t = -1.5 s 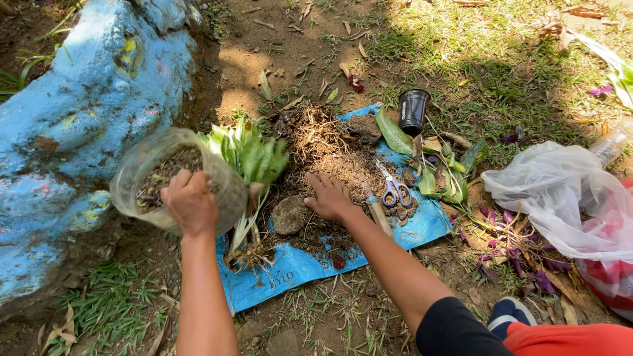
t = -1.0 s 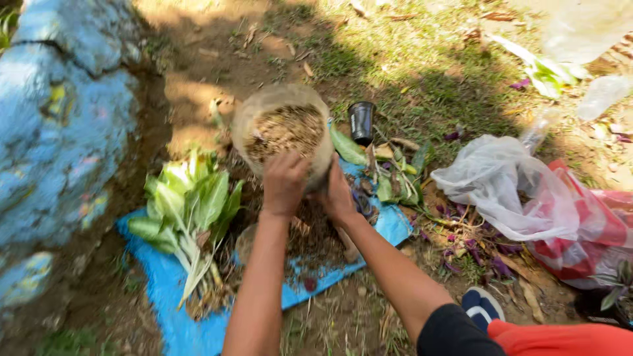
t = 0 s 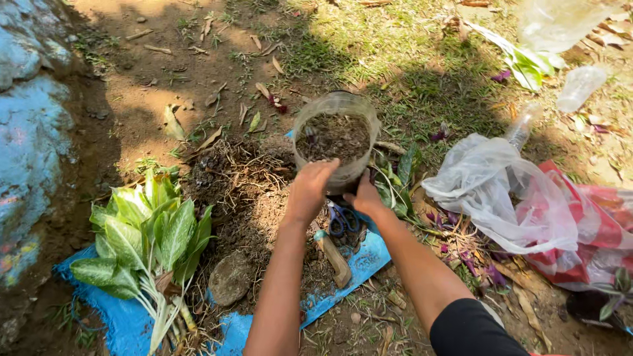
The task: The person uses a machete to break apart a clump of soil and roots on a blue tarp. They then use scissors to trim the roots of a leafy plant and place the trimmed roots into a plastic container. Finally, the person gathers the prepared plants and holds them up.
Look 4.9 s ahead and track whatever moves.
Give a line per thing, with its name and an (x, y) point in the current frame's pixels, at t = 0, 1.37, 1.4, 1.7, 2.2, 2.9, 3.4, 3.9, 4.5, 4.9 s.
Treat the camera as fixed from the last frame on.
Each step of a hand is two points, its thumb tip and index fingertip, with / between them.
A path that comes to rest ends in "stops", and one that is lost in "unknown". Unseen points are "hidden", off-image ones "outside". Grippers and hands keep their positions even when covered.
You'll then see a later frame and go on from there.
left hand: (326, 175)/(340, 160) (295, 190)/(282, 168) (295, 189)/(283, 168) (294, 192)/(285, 171) (302, 228)/(275, 199) (308, 252)/(274, 209) (285, 260)/(264, 211) (273, 257)/(280, 237) (256, 192)/(257, 165) (302, 142)/(297, 110)
right hand: (342, 194)/(371, 163) (312, 145)/(308, 140) (312, 148)/(310, 142) (339, 123)/(333, 108) (374, 155)/(384, 139) (312, 224)/(322, 191) (303, 260)/(279, 211) (322, 239)/(309, 233) (310, 167)/(304, 144) (344, 139)/(339, 118)

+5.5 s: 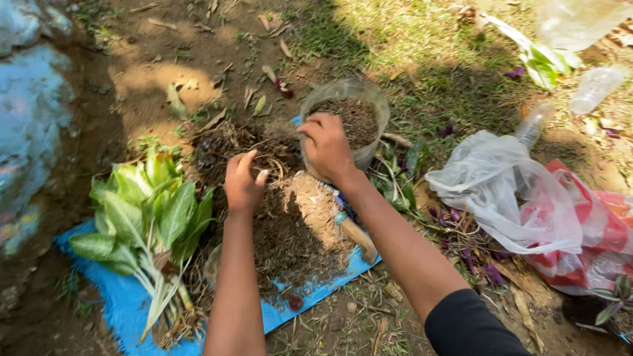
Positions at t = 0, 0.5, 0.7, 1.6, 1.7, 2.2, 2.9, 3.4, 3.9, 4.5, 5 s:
left hand: (264, 173)/(252, 153) (266, 241)/(255, 228) (268, 249)/(239, 234) (244, 238)/(234, 223) (242, 237)/(237, 219) (240, 249)/(238, 225) (266, 238)/(261, 217) (261, 233)/(259, 207) (268, 224)/(259, 208) (277, 232)/(243, 213) (275, 237)/(236, 208)
right hand: (308, 136)/(302, 131) (281, 231)/(280, 204) (278, 228)/(276, 213) (263, 231)/(255, 220) (250, 242)/(238, 224) (275, 247)/(276, 235) (295, 219)/(296, 197) (295, 245)/(283, 220) (286, 197)/(275, 179) (319, 123)/(325, 101) (279, 230)/(270, 200)

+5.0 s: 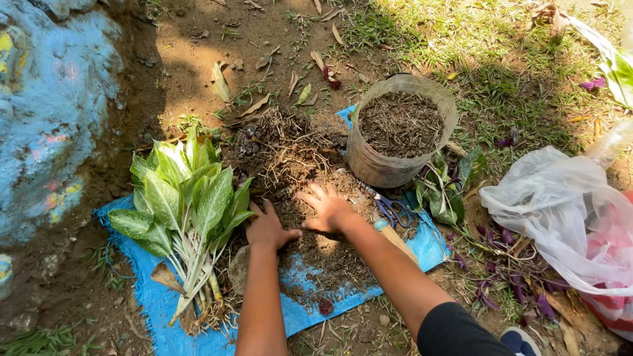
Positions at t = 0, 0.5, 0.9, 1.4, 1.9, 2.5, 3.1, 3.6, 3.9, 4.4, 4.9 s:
left hand: (300, 233)/(264, 199) (315, 244)/(297, 209) (332, 275)/(315, 220) (316, 265)/(314, 240) (299, 206)/(295, 196) (390, 120)/(374, 82) (293, 224)/(298, 210) (268, 207)/(275, 183) (266, 209)/(273, 181) (269, 202)/(275, 175) (264, 212)/(271, 182)
right hand: (306, 227)/(299, 195) (330, 200)/(321, 185) (336, 267)/(323, 220) (343, 268)/(338, 240) (329, 198)/(329, 184) (397, 111)/(408, 78) (315, 203)/(311, 187) (307, 233)/(312, 220) (298, 206)/(307, 177) (297, 204)/(307, 177) (302, 202)/(306, 175)

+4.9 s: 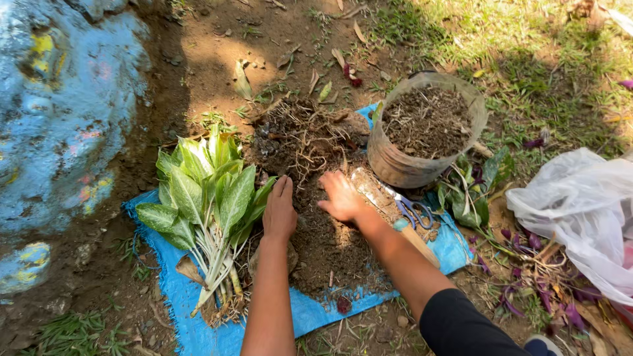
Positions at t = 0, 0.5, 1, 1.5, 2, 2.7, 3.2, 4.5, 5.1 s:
wooden-handled machete: hidden hidden hidden hidden hidden hidden hidden (376, 198) (359, 230)
left hand: (281, 209)/(289, 180) (282, 220)/(289, 190) (287, 211)/(289, 194) (283, 228)/(290, 205) (290, 229)/(290, 211) (311, 223)/(311, 210) (312, 211)/(314, 198) (348, 239)/(340, 211) (341, 246)/(313, 210)
right hand: (319, 200)/(323, 173) (302, 209)/(298, 185) (314, 223)/(305, 213) (329, 246)/(325, 231) (315, 255)/(305, 246) (330, 261)/(325, 235) (336, 197)/(335, 185) (383, 202)/(381, 195) (377, 251)/(369, 228)

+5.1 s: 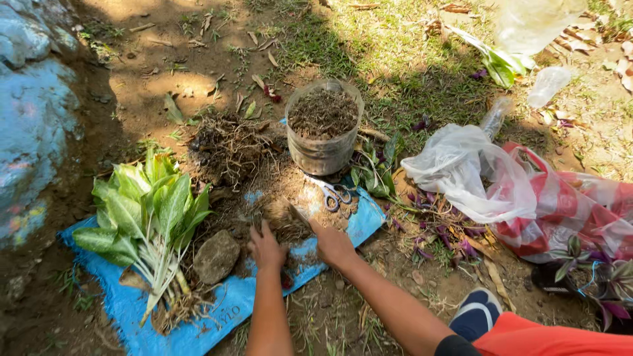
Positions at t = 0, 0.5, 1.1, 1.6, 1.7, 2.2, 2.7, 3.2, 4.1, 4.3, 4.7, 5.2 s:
wooden-handled machete: (306, 223) (306, 236) (292, 229) (286, 205) (293, 194) (298, 177) (315, 195) stops
left hand: (293, 243)/(263, 216) (299, 260)/(265, 225) (288, 231)/(263, 214) (287, 243)/(248, 207) (285, 241)/(248, 203) (290, 239)/(268, 205) (268, 251)/(245, 208) (260, 233)/(252, 209) (262, 227)/(257, 206) (252, 231)/(247, 209) (242, 233)/(240, 211) (257, 224)/(253, 208)
right hand: (324, 239)/(315, 220) (317, 255)/(314, 226) (308, 255)/(301, 225) (312, 240)/(300, 216) (313, 225)/(303, 203) (320, 209)/(312, 190) (258, 224)/(261, 198) (298, 234)/(288, 221) (302, 109)/(298, 96) (283, 139)/(270, 131) (260, 211)/(255, 195) (284, 239)/(280, 226)

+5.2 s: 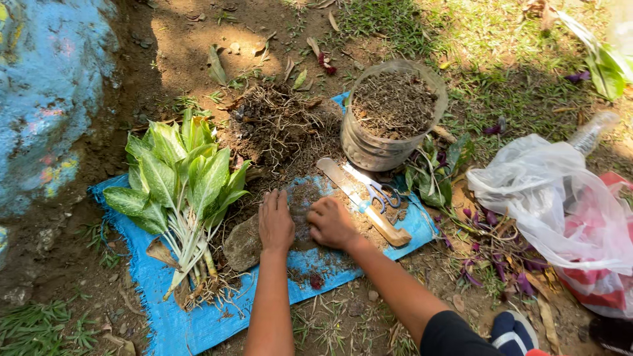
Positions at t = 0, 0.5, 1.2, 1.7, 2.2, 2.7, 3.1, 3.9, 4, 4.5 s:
wooden-handled machete: (362, 203) (362, 203) (362, 203) (344, 183) (330, 168) (370, 203) stops
left hand: (284, 208)/(282, 190) (291, 214)/(283, 197) (336, 226)/(299, 188) (330, 229)/(288, 193) (347, 228)/(340, 210) (303, 205)/(298, 191) (293, 207)/(286, 193) (295, 204)/(286, 192) (294, 204)/(286, 193) (294, 209)/(289, 193)
right hand: (310, 230)/(309, 214) (313, 226)/(324, 193) (347, 199)/(337, 177) (324, 153)/(326, 149) (328, 161)/(329, 161) (338, 240)/(362, 217) (301, 227)/(302, 203) (292, 225)/(296, 194) (291, 230)/(292, 208) (311, 191)/(320, 189)

